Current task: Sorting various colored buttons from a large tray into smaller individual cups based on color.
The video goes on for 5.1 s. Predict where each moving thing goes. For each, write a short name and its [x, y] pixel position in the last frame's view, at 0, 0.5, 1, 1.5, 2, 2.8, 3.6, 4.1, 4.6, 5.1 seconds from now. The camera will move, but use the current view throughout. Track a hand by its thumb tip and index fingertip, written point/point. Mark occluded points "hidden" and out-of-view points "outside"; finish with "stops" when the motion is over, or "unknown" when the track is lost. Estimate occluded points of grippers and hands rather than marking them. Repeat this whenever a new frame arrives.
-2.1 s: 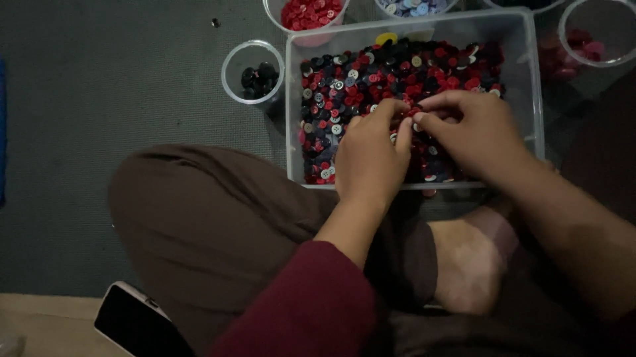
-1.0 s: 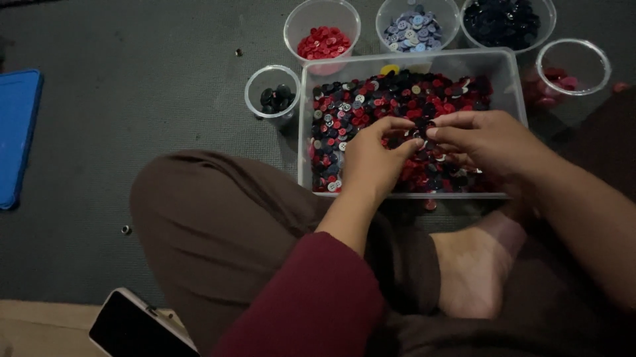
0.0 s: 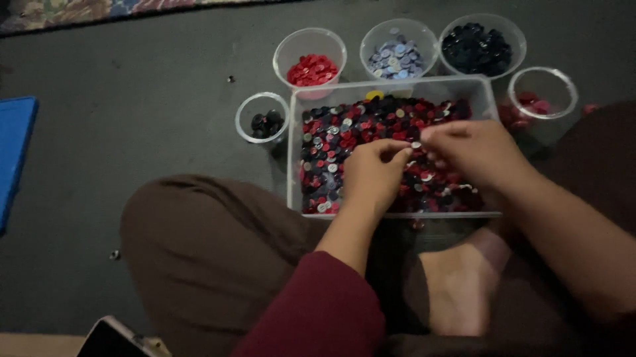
dark button with white back: [437, 127] [465, 100] [497, 68] stops
small red button: hidden hidden hidden hidden [402, 161] [332, 69] hidden hidden hidden hidden
left hand: [404, 156]/[406, 151] [372, 169]/[372, 157] [383, 171]/[387, 170] [399, 173]/[396, 168] [393, 171]/[398, 163] [343, 76]/[329, 71] [369, 172]/[358, 159] [387, 184]/[388, 180] [388, 173]/[390, 168] [398, 161]/[393, 158]
right hand: [430, 136]/[423, 144] [457, 119]/[456, 103] [438, 164]/[434, 157] [432, 165]/[427, 158] [425, 173]/[418, 157] [421, 177]/[426, 171] [398, 119]/[393, 136] [432, 194]/[430, 190] [409, 177]/[405, 166] [414, 159]/[402, 155]

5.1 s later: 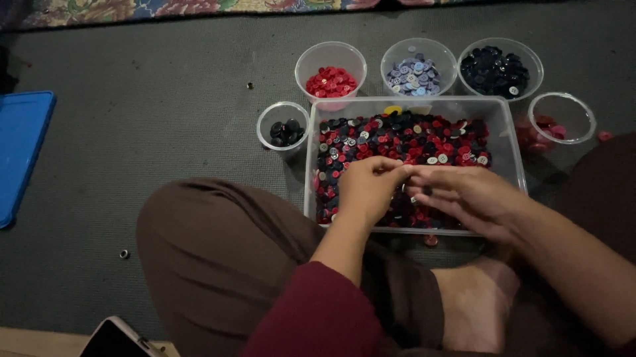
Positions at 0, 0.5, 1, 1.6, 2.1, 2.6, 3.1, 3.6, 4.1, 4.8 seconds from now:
left hand: [409, 174]/[404, 170] [390, 145]/[385, 156] [386, 126]/[379, 117] [396, 170]/[399, 171] [398, 173]/[394, 172] [427, 172]/[418, 165] [397, 180]/[396, 180] [369, 173]/[366, 165] [367, 174]/[366, 174] [383, 160]/[385, 160]
right hand: [426, 173]/[414, 168] [456, 140]/[451, 137] [458, 143]/[451, 122] [430, 173]/[432, 165] [434, 163]/[426, 158] [440, 166]/[425, 163] [422, 162]/[425, 165] [412, 154]/[411, 144] [439, 182]/[429, 175] [420, 172]/[421, 169]

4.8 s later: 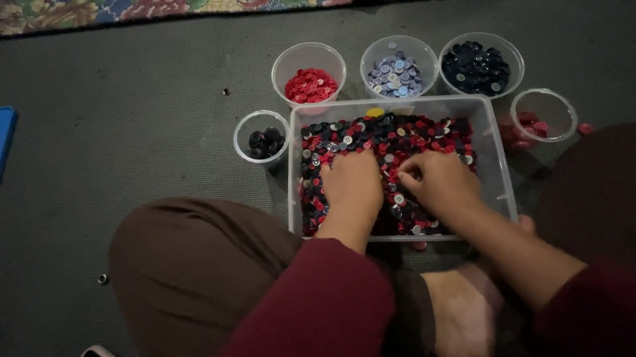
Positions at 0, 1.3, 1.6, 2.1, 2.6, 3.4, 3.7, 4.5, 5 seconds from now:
small red button: hidden hidden hidden [389, 179] [347, 69] hidden hidden hidden hidden
left hand: [367, 168]/[369, 167] [361, 177]/[350, 172] [356, 201]/[355, 194] [348, 194]/[354, 192] [355, 204]/[354, 190] [366, 180]/[366, 176] [377, 184]/[374, 175] [350, 189]/[356, 187] [344, 192]/[354, 190]
right hand: [405, 179]/[407, 176] [376, 134]/[363, 118] [409, 201]/[403, 184] [401, 190]/[397, 180] [375, 86]/[374, 74] [422, 189]/[416, 175] [402, 192]/[398, 171] [388, 196]/[385, 181] [386, 174]/[386, 164]

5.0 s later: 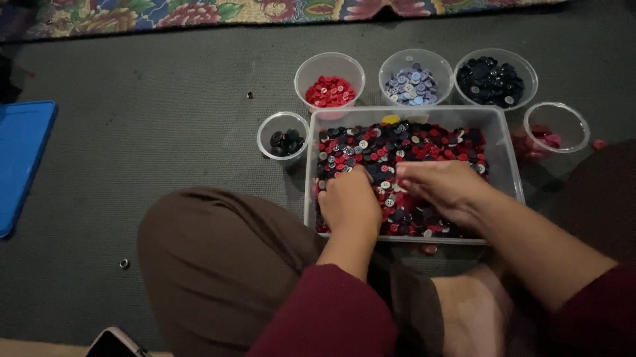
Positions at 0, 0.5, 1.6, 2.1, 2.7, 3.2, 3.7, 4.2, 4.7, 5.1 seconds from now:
pinch of red buttons: [399, 179] [338, 75] hidden hidden hidden hidden hidden hidden hidden hidden
left hand: [359, 187]/[368, 186] [359, 187]/[365, 185] [385, 196]/[377, 187] [381, 187]/[384, 186] [390, 186]/[381, 185] [372, 135]/[348, 125] [384, 188]/[365, 174] [375, 198]/[379, 198] [369, 197]/[374, 190] [378, 186]/[385, 188]
right hand: [400, 172]/[400, 164] [348, 65]/[350, 70] [437, 189]/[432, 179] [410, 199]/[408, 188] [411, 203]/[420, 194] [405, 191]/[409, 185] [381, 128]/[391, 112] [436, 201]/[437, 193] [448, 183]/[442, 172] [417, 208]/[410, 196]

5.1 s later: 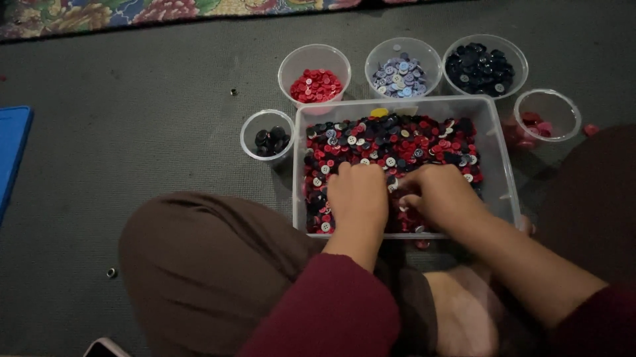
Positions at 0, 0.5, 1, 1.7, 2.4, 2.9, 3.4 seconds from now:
left hand: [367, 183]/[375, 185] [369, 191]/[369, 182] [361, 152]/[360, 151] [371, 179]/[355, 157] [372, 179]/[357, 167] [352, 161]/[339, 141] [390, 188]/[372, 174]
right hand: [408, 205]/[400, 193] [410, 203]/[411, 195] [409, 195]/[410, 181] [375, 84]/[376, 94] [399, 182]/[413, 146] [405, 182]/[407, 181] [435, 166]/[430, 148]

